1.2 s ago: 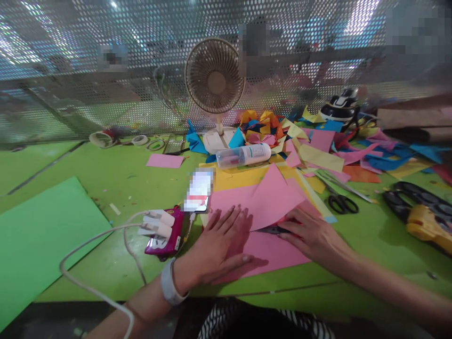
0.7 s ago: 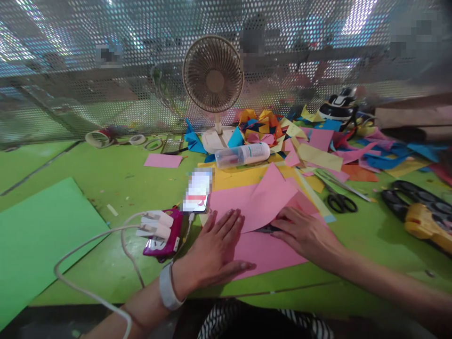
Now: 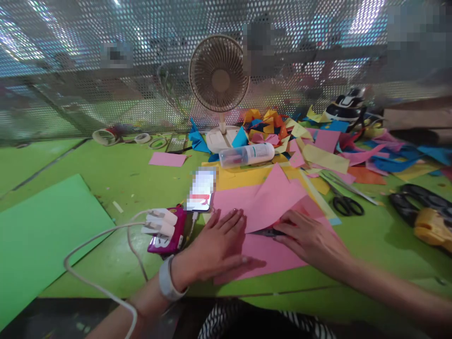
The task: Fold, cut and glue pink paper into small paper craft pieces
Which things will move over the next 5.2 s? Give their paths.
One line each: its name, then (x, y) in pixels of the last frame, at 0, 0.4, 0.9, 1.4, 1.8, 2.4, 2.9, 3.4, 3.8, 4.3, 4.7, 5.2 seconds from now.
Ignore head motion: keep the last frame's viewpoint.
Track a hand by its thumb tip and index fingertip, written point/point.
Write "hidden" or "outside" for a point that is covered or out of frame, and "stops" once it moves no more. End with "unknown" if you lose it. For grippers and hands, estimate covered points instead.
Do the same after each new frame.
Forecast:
red and black utility knife: (273, 232) (271, 231) (270, 233) (269, 233) (269, 232) (268, 232) (268, 235) (267, 236) (272, 236) (279, 238) stops
pink paper folded into a triangle: (268, 202) (269, 202) (269, 202) (270, 201) (270, 201) (270, 203) (271, 202) (275, 204) (275, 203) (280, 204) stops
left hand: (249, 257)/(251, 218) (236, 225)/(237, 219) (236, 225)/(235, 219) (238, 233)/(237, 219) (237, 234)/(237, 218) (235, 234)/(236, 219) (235, 234)/(237, 220) (230, 234)/(236, 219) (230, 233)/(236, 219) (239, 220)/(242, 219) (250, 226)/(252, 223) (247, 227)/(251, 224)
right hand: (280, 236)/(274, 230) (276, 234)/(272, 230) (277, 236)/(269, 230) (274, 237)/(266, 232) (274, 236)/(268, 232) (274, 235)/(269, 232) (273, 239)/(269, 236) (273, 240)/(268, 234) (272, 249)/(269, 226) (284, 246)/(288, 237) (285, 251)/(288, 241) (281, 246)/(274, 240)

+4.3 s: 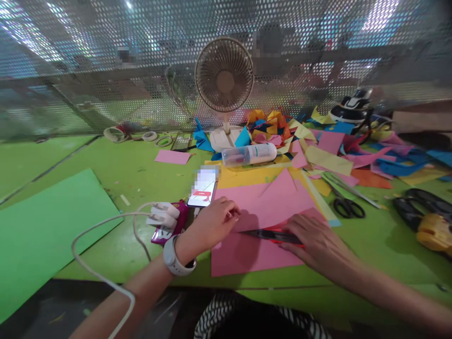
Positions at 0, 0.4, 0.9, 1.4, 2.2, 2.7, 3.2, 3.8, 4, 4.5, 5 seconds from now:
red and black utility knife: (277, 236) (281, 241) (278, 238) (278, 239) (286, 245) (285, 247) (285, 246) (282, 246) (281, 246) (303, 238) (346, 216)
left hand: (238, 217)/(241, 216) (248, 223)/(251, 220) (245, 224)/(250, 222) (244, 224)/(253, 223) (244, 233)/(251, 229) (241, 236)/(252, 230) (238, 235)/(253, 231) (238, 234)/(252, 230) (237, 233)/(252, 230) (245, 228)/(252, 223) (251, 230)/(246, 210)
right hand: (281, 244)/(286, 236) (282, 249)/(286, 240) (278, 243)/(272, 237) (279, 245)/(271, 238) (294, 253)/(282, 242) (288, 256)/(276, 243) (290, 257)/(277, 246) (287, 255)/(275, 243) (287, 256)/(274, 244) (306, 247)/(293, 233) (349, 227)/(347, 216)

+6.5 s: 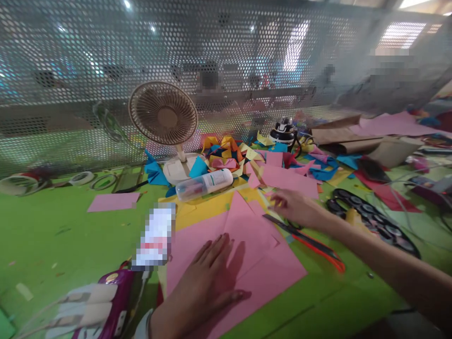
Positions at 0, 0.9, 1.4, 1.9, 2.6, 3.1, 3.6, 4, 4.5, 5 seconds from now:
pink paper folded into a triangle: (242, 235) (238, 252) (241, 269) (233, 248) (235, 249) (234, 250) (235, 245) (227, 247) (231, 238) (225, 238)
left hand: (243, 302)/(238, 242) (223, 264)/(212, 230) (227, 255)/(217, 235) (213, 244)/(211, 232) (218, 246)/(211, 264) (217, 245)/(213, 259) (215, 244)/(211, 260) (212, 240)/(211, 251) (207, 242)/(206, 249) (215, 246)/(219, 251)
right hand: (272, 206)/(272, 202) (251, 236)/(246, 220) (246, 254)/(237, 232) (254, 226)/(248, 211) (262, 223)/(253, 208) (257, 229)/(252, 207) (255, 244)/(253, 242) (264, 246)/(248, 230) (263, 262)/(241, 267) (255, 259)/(242, 245)

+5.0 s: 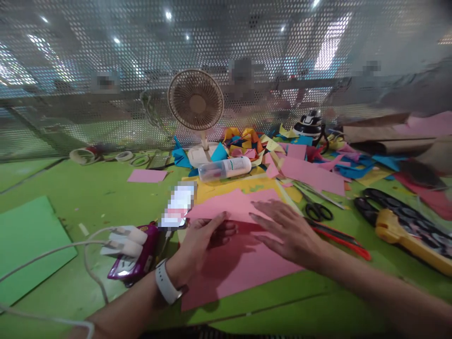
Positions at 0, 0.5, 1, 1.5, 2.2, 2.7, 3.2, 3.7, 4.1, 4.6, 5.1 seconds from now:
pink paper folded into a triangle: (239, 209) (236, 221) (241, 220) (241, 219) (243, 217) stops
left hand: (228, 213)/(231, 220) (229, 250)/(232, 244) (238, 237)/(239, 239) (228, 234)/(227, 238) (257, 283)/(249, 229) (259, 286)/(248, 232) (258, 283)/(248, 231) (233, 233)/(228, 235) (226, 231)/(220, 233) (259, 274)/(254, 227) (257, 275)/(257, 230)
right hand: (265, 232)/(254, 217) (263, 239)/(254, 239) (258, 234)/(259, 238) (258, 232)/(262, 234) (258, 232)/(262, 235) (258, 232)/(262, 236) (257, 231)/(263, 233) stops

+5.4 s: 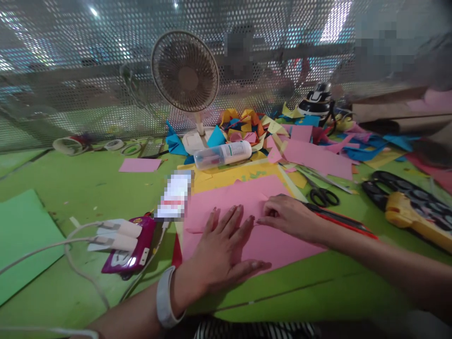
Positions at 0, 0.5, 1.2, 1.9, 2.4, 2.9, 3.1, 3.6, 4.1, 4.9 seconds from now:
pink paper folded into a triangle: (241, 204) (242, 205) (242, 205) (242, 212) (242, 211) (248, 211) (247, 210) (250, 215) (239, 222) (236, 223)
left hand: (260, 268)/(258, 220) (258, 264)/(256, 220) (256, 267)/(254, 220) (207, 282)/(204, 230) (245, 228)/(233, 235) (250, 231)/(234, 237) (253, 232)/(235, 238) (262, 234)/(239, 239) (218, 244)/(195, 252) (191, 243)/(173, 266)
right hand: (257, 220)/(267, 221) (275, 236)/(268, 215) (273, 267)/(266, 217) (298, 255)/(293, 213) (248, 232)/(266, 236) (268, 229)/(286, 226) (288, 225)/(306, 222) (267, 230)/(285, 226) (260, 236)/(278, 230) (260, 232)/(277, 231)

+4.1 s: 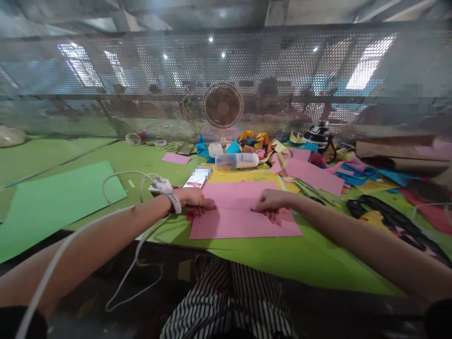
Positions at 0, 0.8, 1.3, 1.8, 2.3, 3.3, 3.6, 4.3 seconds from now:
pink paper folded into a triangle: (237, 200) (235, 200) (241, 196) (241, 195) (241, 196) (246, 196) stops
left hand: (220, 210)/(203, 213) (203, 204)/(190, 212) (233, 208)/(233, 205) (233, 202)/(232, 204) (229, 200)/(230, 202) (255, 228)/(250, 202) (254, 227)/(250, 203) (253, 227)/(246, 201)
right hand: (250, 211)/(265, 214) (251, 211)/(264, 215) (257, 210)/(253, 210) (256, 205)/(254, 206) (254, 201)/(254, 203) (262, 199)/(263, 199) (275, 196)/(275, 198) (249, 217)/(246, 203)

